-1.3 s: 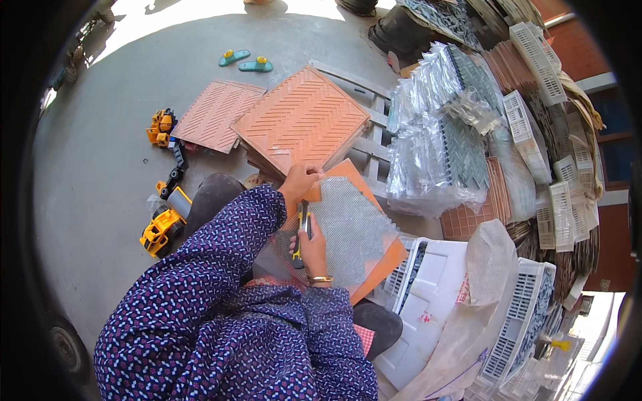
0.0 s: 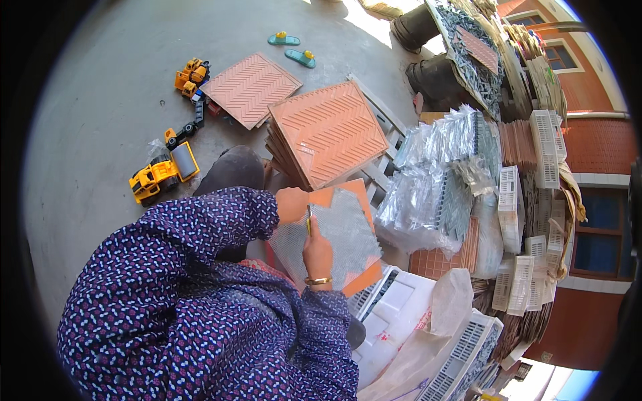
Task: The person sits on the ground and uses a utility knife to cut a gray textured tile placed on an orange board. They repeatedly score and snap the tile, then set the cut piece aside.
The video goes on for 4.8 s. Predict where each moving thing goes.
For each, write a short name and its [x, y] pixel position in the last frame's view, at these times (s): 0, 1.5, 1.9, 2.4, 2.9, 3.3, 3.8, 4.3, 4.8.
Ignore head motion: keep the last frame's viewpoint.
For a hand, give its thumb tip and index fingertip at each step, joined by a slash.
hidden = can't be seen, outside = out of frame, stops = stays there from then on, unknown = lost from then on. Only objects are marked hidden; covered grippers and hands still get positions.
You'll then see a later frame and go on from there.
yellow and black utility knife: [309, 229] [302, 249] [287, 240] [277, 239] [318, 253] [338, 256] [366, 227] [359, 280] [335, 221]
left hand: [302, 204]/[298, 201] [295, 215]/[295, 215] [295, 213]/[295, 210] [297, 207]/[296, 203] [263, 151]/[259, 147] [277, 198]/[266, 189] [275, 218]/[271, 214] [320, 193]/[321, 192] [329, 196]/[327, 194]
right hand: [309, 235]/[314, 215] [301, 251]/[309, 233] [286, 245]/[299, 228] [275, 243]/[288, 228] [317, 255]/[326, 243] [334, 256]/[343, 248] [359, 236]/[369, 232] [357, 282]/[367, 276] [332, 225]/[345, 212]

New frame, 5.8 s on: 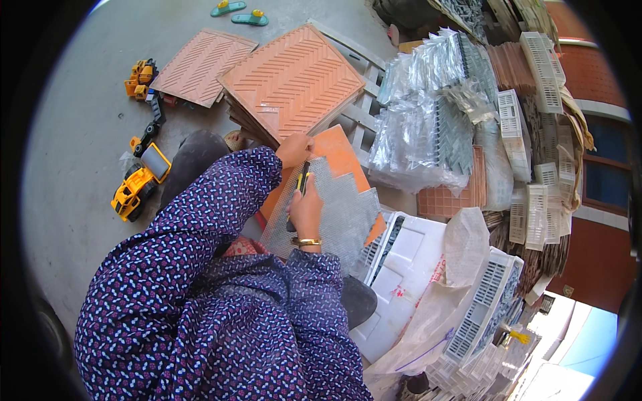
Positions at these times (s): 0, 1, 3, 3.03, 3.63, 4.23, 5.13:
yellow and black utility knife: [302, 186] [313, 181] [308, 174] [308, 176] [309, 184] [296, 206] [285, 220]
left hand: [312, 157]/[309, 152] [298, 162]/[296, 158] [294, 152]/[292, 149] [294, 152]/[292, 150] [289, 161]/[288, 154] [289, 157]/[287, 151] [280, 163]/[280, 161]
right hand: [300, 191]/[313, 174] [313, 190]/[320, 167] [312, 187]/[315, 167] [312, 188]/[314, 168] [310, 199]/[313, 179] [300, 220]/[302, 197] [289, 232]/[290, 210]

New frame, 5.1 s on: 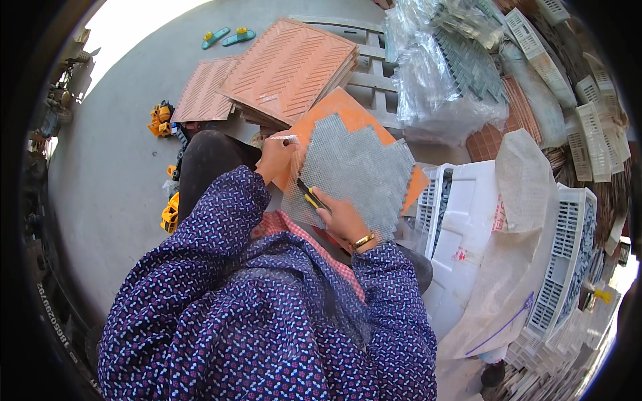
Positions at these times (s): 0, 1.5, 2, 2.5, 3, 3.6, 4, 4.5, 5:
yellow and black utility knife: [314, 198] [308, 198] [312, 215] [313, 171] [289, 172] [289, 177] [286, 172] [371, 153] [388, 163]
gray mesh-backed tile sheet: [351, 176] [354, 175] [350, 164] [351, 164] [347, 168] [346, 167] [349, 167] [344, 165] [342, 170]
long white mesh strip: [292, 148] [293, 159] [258, 113] [293, 100] [297, 97] [291, 100] [289, 99] [278, 121] hidden
left hand: [297, 145]/[297, 143] [300, 165]/[298, 164] [279, 129]/[281, 125] [288, 137]/[286, 133] [285, 135]/[286, 133] [285, 134]/[284, 132] [281, 130]/[280, 130] [273, 154]/[262, 128] [278, 157]/[276, 154]
right hand: [322, 210]/[318, 188] [316, 211]/[315, 188] [314, 228]/[311, 208] [312, 173]/[318, 153] [292, 179]/[297, 159] [289, 182]/[295, 163] [287, 183]/[294, 161] [364, 168]/[378, 156] [386, 180]/[397, 167]

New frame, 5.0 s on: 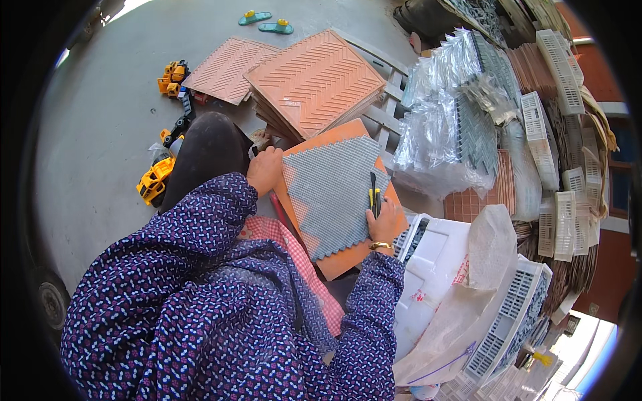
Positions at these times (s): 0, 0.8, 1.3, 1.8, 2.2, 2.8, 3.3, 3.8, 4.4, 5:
yellow and black utility knife: [374, 198] [345, 168] [342, 163] [340, 168] [340, 175] [345, 190] [341, 190] [339, 190] [337, 189] [333, 191]
gray mesh-backed tile sheet: [333, 193] [333, 210] stops
left hand: [279, 164]/[278, 160] [332, 145]/[331, 145] [333, 146]/[330, 148] [331, 145]/[329, 148] [332, 146]/[329, 148] [333, 149]/[334, 145] [333, 161]/[333, 158] stops
right hand: [368, 213]/[381, 205] [343, 185]/[356, 161] [344, 175]/[348, 152] [341, 182]/[347, 158] [340, 192]/[347, 167] [346, 200]/[351, 177] [341, 195]/[348, 177] [338, 192]/[345, 177] stops

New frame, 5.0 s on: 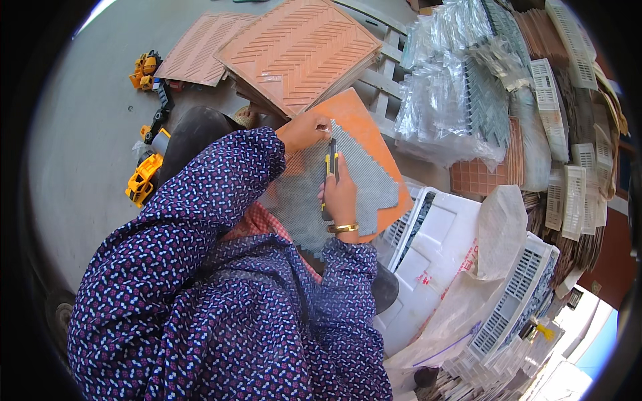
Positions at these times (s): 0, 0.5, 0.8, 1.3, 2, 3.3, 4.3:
yellow and black utility knife: [331, 170] [325, 173] [316, 173] [302, 175] [315, 163] [317, 184] [322, 197]
left hand: [329, 137]/[327, 133] [328, 137]/[327, 134] [326, 136]/[325, 133] [324, 130]/[324, 125] [302, 155]/[296, 150] [303, 149]/[299, 147] [304, 160]/[303, 156]
right hand: [332, 175]/[342, 153] [325, 177]/[335, 156] [315, 176]/[327, 157] [301, 178]/[315, 158] [318, 176]/[320, 151] [320, 197]/[324, 173] [320, 200]/[324, 178]

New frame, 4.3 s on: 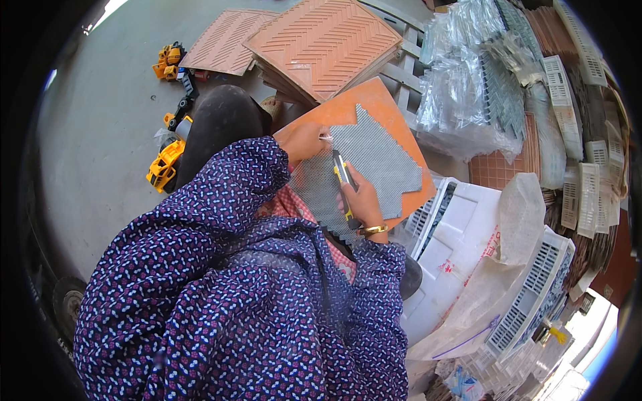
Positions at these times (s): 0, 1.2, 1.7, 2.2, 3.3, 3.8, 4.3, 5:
yellow and black utility knife: [345, 182] [320, 183] [299, 158] [302, 156] [314, 167] [338, 146] [335, 145] [331, 163]
gray mesh-backed tile sheet: [359, 169] [360, 175] [351, 163] [356, 168] [363, 172] [373, 166] stops
left hand: [327, 145]/[325, 142] [325, 141]/[323, 139] [311, 121]/[311, 122] [317, 123]/[318, 124] [304, 156]/[301, 151] [330, 127]/[328, 123] stops
right hand: [344, 184]/[347, 163] [314, 191]/[328, 171] [299, 170]/[316, 153] [298, 167]/[317, 152] [316, 180]/[322, 155] [337, 160]/[349, 136] [332, 159]/[345, 135] [325, 178]/[342, 154]

